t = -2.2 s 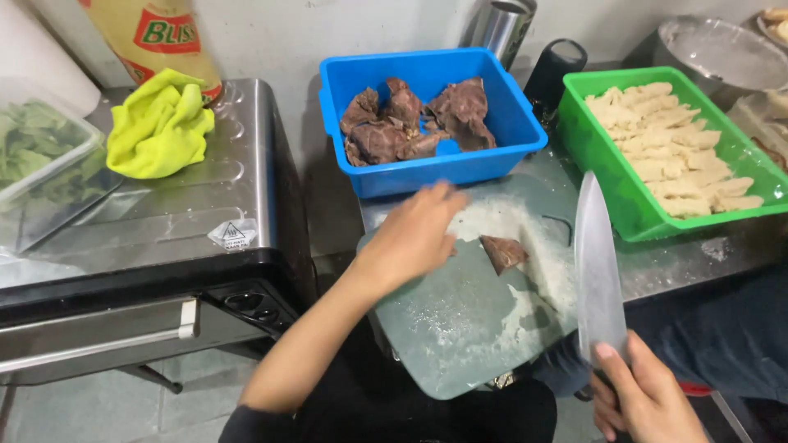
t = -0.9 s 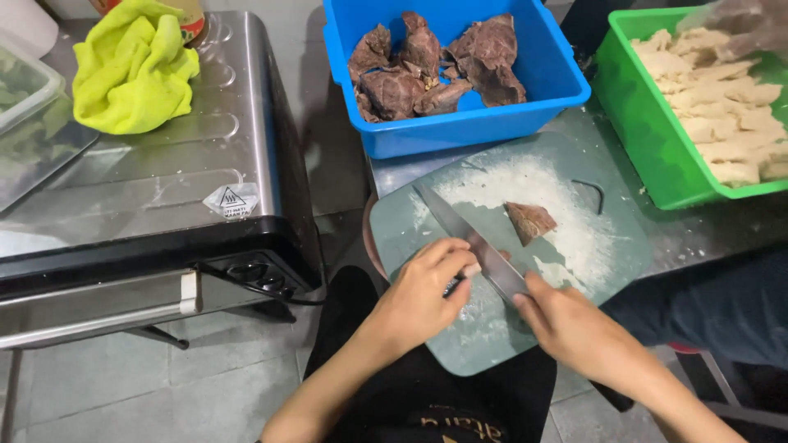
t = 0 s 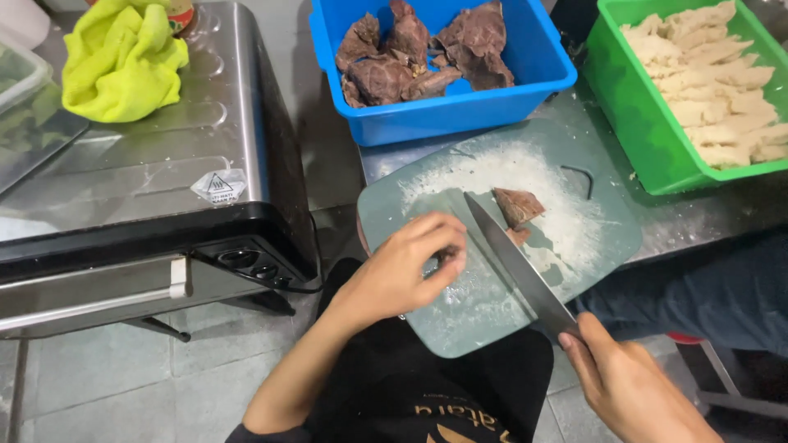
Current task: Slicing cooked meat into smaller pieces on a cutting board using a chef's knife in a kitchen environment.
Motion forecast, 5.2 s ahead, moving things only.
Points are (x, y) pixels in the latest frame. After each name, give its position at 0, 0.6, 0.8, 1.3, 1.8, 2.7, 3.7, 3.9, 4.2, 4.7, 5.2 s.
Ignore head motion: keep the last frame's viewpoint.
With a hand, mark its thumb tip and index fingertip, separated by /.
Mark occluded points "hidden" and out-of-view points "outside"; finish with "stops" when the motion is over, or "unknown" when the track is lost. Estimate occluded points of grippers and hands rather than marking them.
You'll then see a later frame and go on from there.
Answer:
chef's knife with black handle: (537, 290) (533, 308) (530, 327) (524, 339) (470, 261) (464, 263) (499, 308) (490, 300) (482, 287) (481, 280) (549, 310)
small chunk of cooked meat: (448, 256) (446, 274) (447, 277) (454, 265) (461, 254) (464, 255) (465, 257) (462, 258) (462, 257) (460, 257) (468, 257)
left hand: (462, 259)/(458, 262) (461, 270)/(463, 272) (461, 271)/(459, 270) (464, 273)/(458, 273) (463, 275)/(462, 261) (456, 274)/(452, 269) (454, 271)/(451, 274) (452, 272)/(447, 275) (448, 269)/(444, 277) (447, 263)/(440, 266) (466, 258)/(466, 251)
right hand: (564, 345)/(583, 358) (566, 368)/(587, 374) (565, 383)/(595, 399) (563, 396)/(579, 404) (497, 310)/(508, 313) (485, 309)/(501, 315) (532, 361)/(560, 374) (520, 355)/(543, 361) (514, 342)/(531, 337) (510, 327)/(520, 320) (566, 361)/(549, 366)

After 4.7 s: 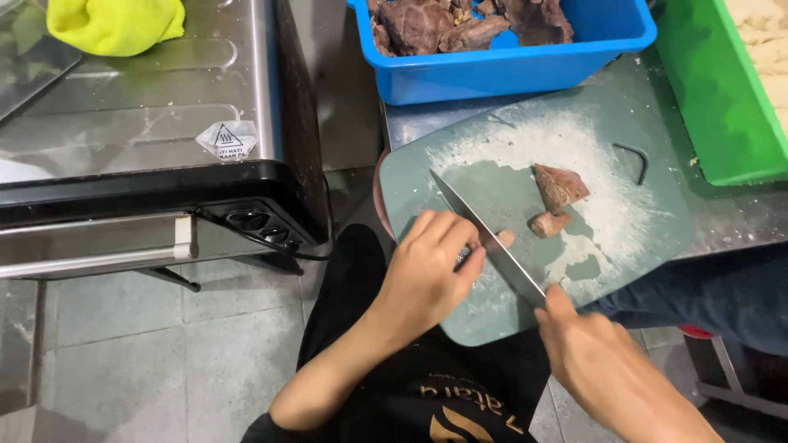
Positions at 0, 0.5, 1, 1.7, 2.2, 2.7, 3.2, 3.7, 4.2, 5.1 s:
chef's knife with black handle: (511, 266) (583, 304) (572, 283) (645, 294) (566, 309) (552, 313) (513, 235) (546, 289) (502, 235) (601, 284)
small oblong piece of cooked meat: (549, 223) hidden hidden hidden (509, 255) (506, 239) (502, 225) hidden hidden (514, 243)
left hand: (478, 247)/(471, 251) (501, 244)/(500, 235) (522, 151)/(518, 171) (531, 236)/(561, 232) (525, 267)/(518, 259) (512, 257)/(520, 249) (510, 260)/(516, 250) (514, 255)/(512, 249) (501, 262)/(504, 246) (500, 268)/(513, 226)
right hand: (538, 320)/(549, 312) (597, 360)/(575, 362) (576, 329)/(571, 346) (644, 342)/(644, 340) (583, 361)/(600, 378) (588, 379)/(611, 380) (532, 285)/(543, 291) (573, 350)/(604, 364) (516, 282)/(531, 290) (612, 367)/(622, 340)

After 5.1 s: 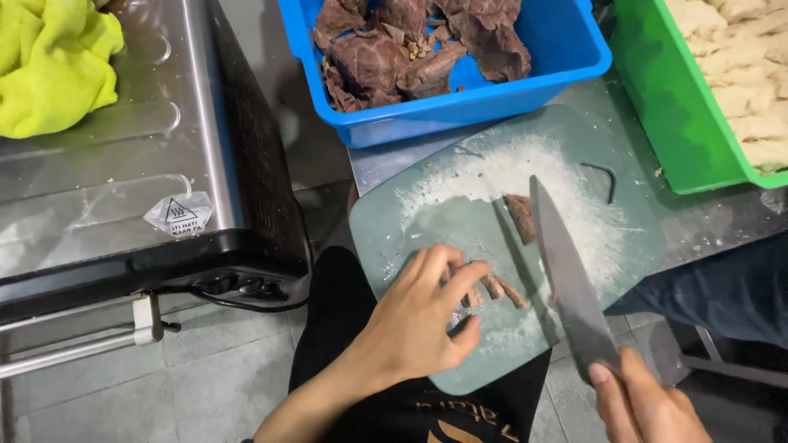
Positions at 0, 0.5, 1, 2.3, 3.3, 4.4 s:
chef's knife with black handle: (579, 308) (559, 298) (528, 348) (603, 318) (548, 346) (514, 297)
triangular piece of cooked meat: (522, 217) (522, 217) (522, 217) (532, 225) (501, 276) (502, 287)
left hand: (476, 319)/(484, 274) (529, 290)/(528, 260) (511, 316)/(505, 267) (523, 253)/(547, 231) (507, 312)/(518, 301) (501, 310)/(515, 288)
right hand: (597, 395)/(604, 364) (560, 361)/(535, 339) (552, 408)/(551, 364) (605, 365)/(611, 390) (590, 411)/(606, 426) (558, 364)/(561, 364)

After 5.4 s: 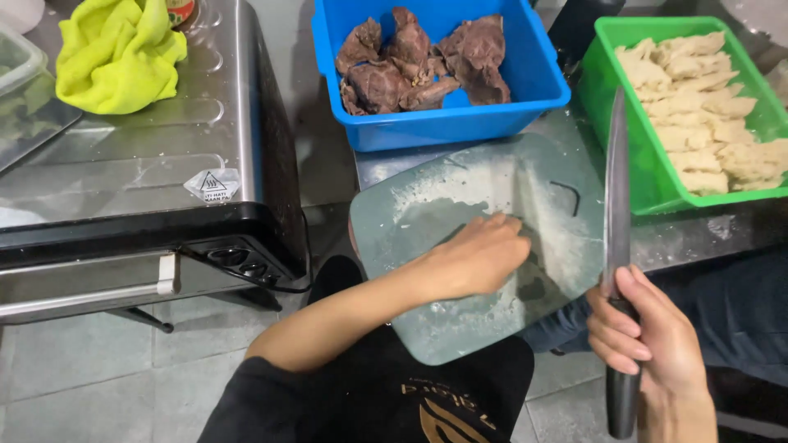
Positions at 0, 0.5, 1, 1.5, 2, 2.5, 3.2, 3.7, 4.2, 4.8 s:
chef's knife with black handle: (618, 252) (581, 243) (594, 250) (531, 298) (527, 323) (489, 279) (504, 291) (477, 273) (496, 277) (475, 275)
triangular piece of cooked meat: (470, 274) (464, 279) (464, 279) (475, 275) hidden hidden (480, 270) (483, 260) (474, 267) (480, 257)
left hand: (484, 258)/(493, 268) (567, 218)/(569, 209) (532, 121)/(540, 109) (474, 268)/(476, 263) (461, 285)/(479, 280) (463, 293)/(481, 278) (462, 289)/(477, 270) (457, 290)/(472, 276) (458, 282)/(470, 276) (457, 283)/(467, 272)
right hand: (619, 273)/(604, 290) (580, 264)/(584, 281) (591, 269)/(596, 287) (556, 356)/(567, 359) (556, 385)/(577, 390) (521, 332)/(532, 346) (528, 348)/(547, 339) (501, 322)/(509, 324) (515, 327)/(532, 332) (493, 318)/(507, 331)

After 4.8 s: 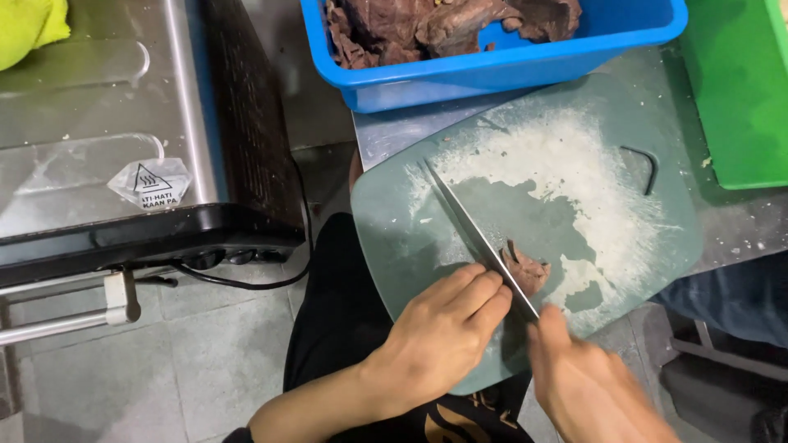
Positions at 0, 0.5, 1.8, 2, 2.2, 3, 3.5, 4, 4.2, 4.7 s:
chef's knife with black handle: (506, 274) (518, 273) (510, 292) (498, 273) (490, 259) (482, 258) (613, 286) (531, 315) (539, 298) (655, 138)
triangular piece of cooked meat: (522, 272) (528, 283) (526, 282) (525, 274) (528, 276) (521, 273) (527, 292) (528, 267) (540, 250) hidden
left hand: (490, 305)/(504, 293) (497, 313)/(501, 303) (491, 308)/(494, 307) (491, 308)/(494, 300) (493, 318)/(499, 303) (487, 312)/(485, 303) (459, 306)/(485, 269) (529, 306)/(545, 261) (540, 282)/(555, 236) outside
right hand: (529, 334)/(544, 345) (543, 341)/(567, 352) (536, 355)/(557, 365) (518, 337)/(535, 349) (510, 308)/(519, 314) (515, 326)/(521, 337) (607, 335)/(599, 353) (532, 356)/(530, 375) (541, 346)/(543, 368) (642, 169)/(654, 210)

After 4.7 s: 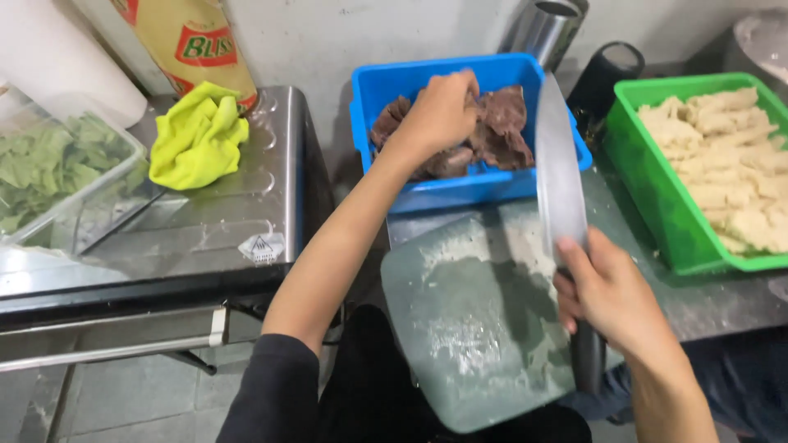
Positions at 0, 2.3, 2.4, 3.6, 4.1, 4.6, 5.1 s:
chef's knife with black handle: (564, 219) hidden (612, 285) (536, 379) (494, 306) (536, 371) (551, 375)
large slab of cooked meat: hidden (448, 118) (453, 101) (478, 301) (477, 308) (467, 324) (459, 319)
left hand: (470, 106)/(472, 106) (458, 110)/(470, 108) (457, 87)/(478, 76) (480, 311)/(478, 313) (469, 322)/(456, 314) (459, 329)/(462, 312) (470, 342)/(457, 304)

